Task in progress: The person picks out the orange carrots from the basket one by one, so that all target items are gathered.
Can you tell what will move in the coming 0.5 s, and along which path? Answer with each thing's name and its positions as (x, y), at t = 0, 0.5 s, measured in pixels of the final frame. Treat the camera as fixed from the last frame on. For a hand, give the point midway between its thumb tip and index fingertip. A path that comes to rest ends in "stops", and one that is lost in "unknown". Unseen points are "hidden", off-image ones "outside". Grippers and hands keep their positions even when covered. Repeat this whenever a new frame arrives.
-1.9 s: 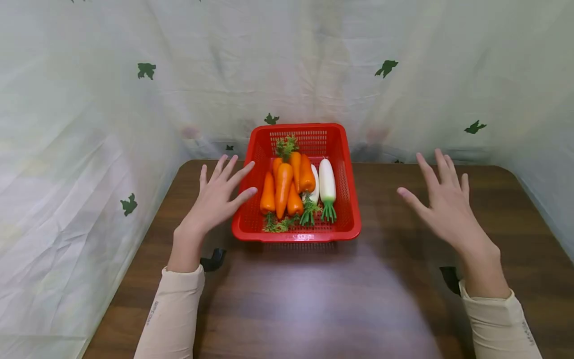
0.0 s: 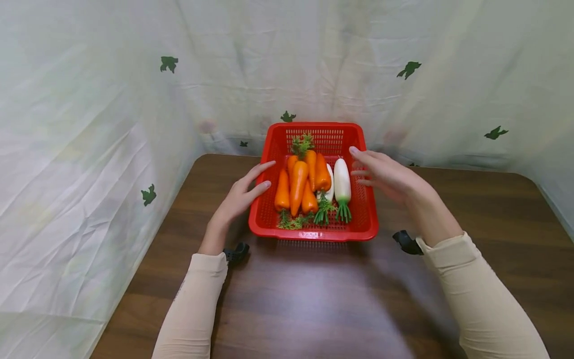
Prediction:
right hand: (342, 152) (319, 150)

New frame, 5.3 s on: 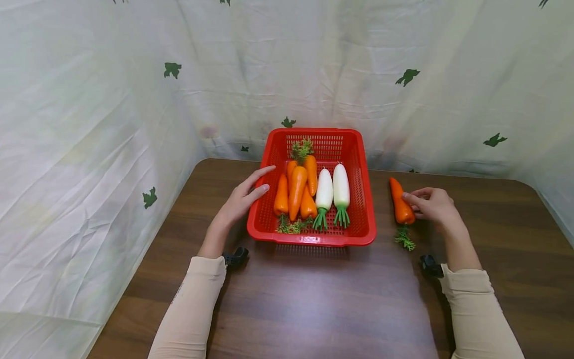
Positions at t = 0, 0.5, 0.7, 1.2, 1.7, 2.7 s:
right hand: (397, 196) (405, 186) (406, 178) (378, 168) (362, 158) (309, 158)

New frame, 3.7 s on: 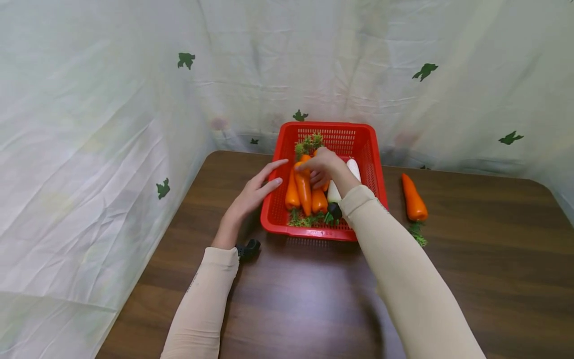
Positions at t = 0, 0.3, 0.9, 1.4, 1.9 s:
orange carrot with green top: (303, 186) (302, 186) (302, 186) (301, 184) (317, 174)

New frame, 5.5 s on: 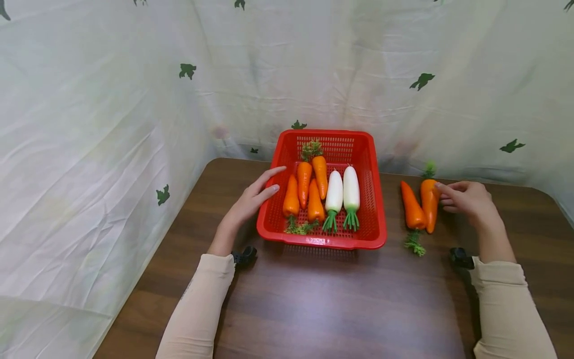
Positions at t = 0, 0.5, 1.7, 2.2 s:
right hand: (432, 186) (422, 171) (364, 158) (318, 150)

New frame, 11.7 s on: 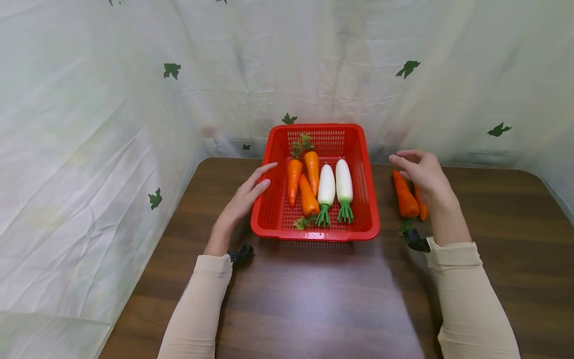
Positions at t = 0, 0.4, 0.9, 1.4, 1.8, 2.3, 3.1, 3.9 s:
orange carrot with green top: (293, 179) (293, 179) (293, 179) (293, 179) (293, 179) (286, 182) (284, 177) (316, 163)
right hand: (384, 154) (361, 134) (322, 133) (302, 147) (293, 153) (282, 160) (278, 163) (310, 146)

